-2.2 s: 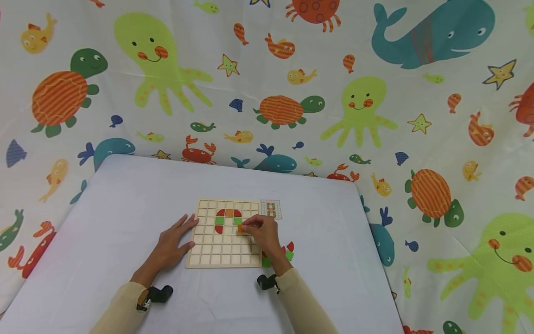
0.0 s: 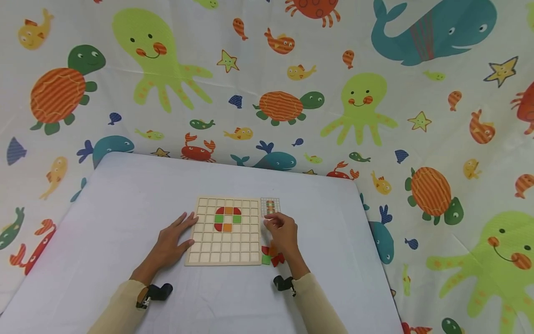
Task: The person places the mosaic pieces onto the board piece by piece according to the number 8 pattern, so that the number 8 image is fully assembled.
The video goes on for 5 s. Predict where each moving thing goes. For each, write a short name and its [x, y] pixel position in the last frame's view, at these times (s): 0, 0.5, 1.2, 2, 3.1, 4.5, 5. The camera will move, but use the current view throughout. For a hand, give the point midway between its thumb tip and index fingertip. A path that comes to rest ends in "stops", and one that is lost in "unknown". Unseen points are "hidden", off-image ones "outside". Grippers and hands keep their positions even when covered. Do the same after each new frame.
red quarter-circle tile: [265, 250] [265, 250] [266, 249] [257, 235] [236, 228] stops
right hand: [259, 221] [265, 238] [260, 253] [252, 236] [230, 227] [260, 223] [273, 229]

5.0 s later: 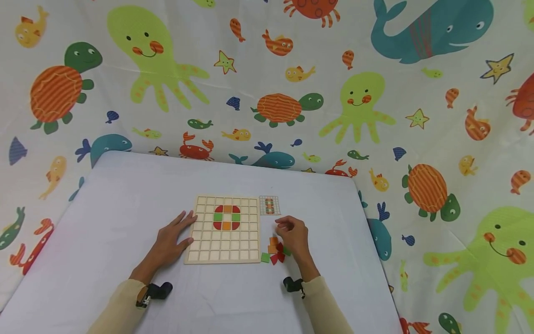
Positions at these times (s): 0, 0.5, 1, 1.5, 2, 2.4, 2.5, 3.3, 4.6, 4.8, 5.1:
red quarter-circle tile: [280, 247] [280, 247] [281, 247] [272, 236] [259, 235] [237, 235] [234, 234] [216, 235] stops
right hand: [272, 226] [273, 244] [275, 247] [268, 237] [254, 237] [233, 235] [230, 235] [211, 233] [248, 223] [261, 224] [269, 232]

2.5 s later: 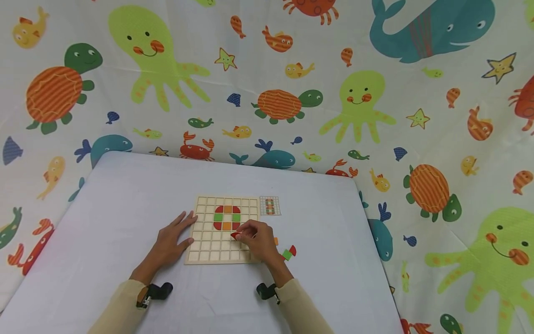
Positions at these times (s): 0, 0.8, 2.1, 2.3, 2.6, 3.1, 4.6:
red quarter-circle tile: [234, 235] [216, 236] stops
orange square tile: [275, 241] [275, 241] [275, 241] [275, 241] [275, 241] [273, 241] [251, 234]
right hand: [231, 235] [211, 233] [248, 224] [261, 224] [270, 232] [270, 240] [248, 233]

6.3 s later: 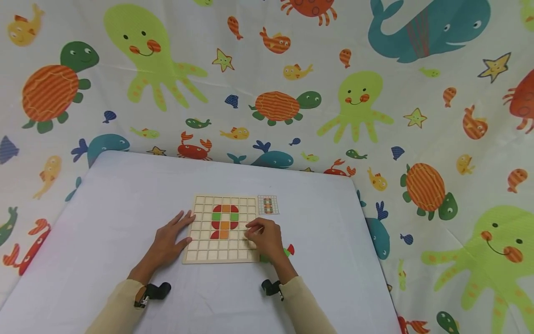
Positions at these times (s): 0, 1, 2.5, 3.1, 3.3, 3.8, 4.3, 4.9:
red quarter-circle tile: [291, 250] [292, 249] [236, 234] stops
right hand: [240, 231] [287, 249] [230, 232] [226, 233] [226, 233] [234, 227] [264, 231] [274, 248]

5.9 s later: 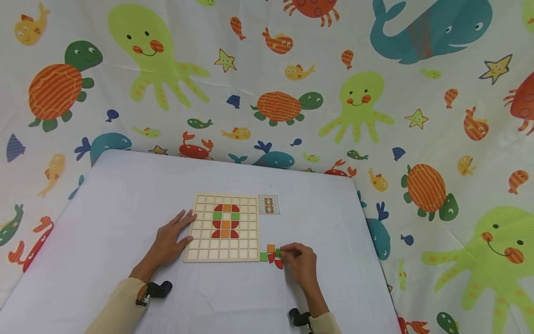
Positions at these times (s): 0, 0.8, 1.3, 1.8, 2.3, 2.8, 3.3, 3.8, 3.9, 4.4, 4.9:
green square tile: [279, 252] [238, 246] [219, 244] stops
green square tile: [264, 257] [264, 257] [264, 257] [264, 257] [264, 257] [264, 257] [264, 257] [264, 255] [265, 254] [249, 249] [235, 244]
right hand: [277, 252] [234, 245] [215, 242] [212, 241] [213, 240] [244, 239] [257, 256] [259, 259] [259, 257] [245, 251] [229, 246]

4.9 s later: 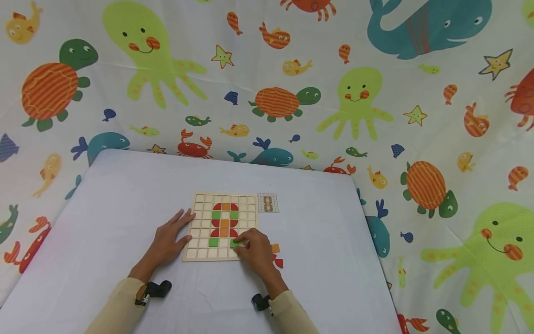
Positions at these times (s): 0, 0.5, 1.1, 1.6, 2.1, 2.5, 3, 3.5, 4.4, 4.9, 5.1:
red quarter-circle tile: [274, 257] [274, 257] [274, 257] [274, 257] [274, 257] [269, 260] [266, 257] [240, 248] [214, 252] stops
right hand: [228, 245] [227, 245] [232, 242] [263, 240] [266, 254] [264, 261] [262, 258] [236, 249] [209, 251] stops

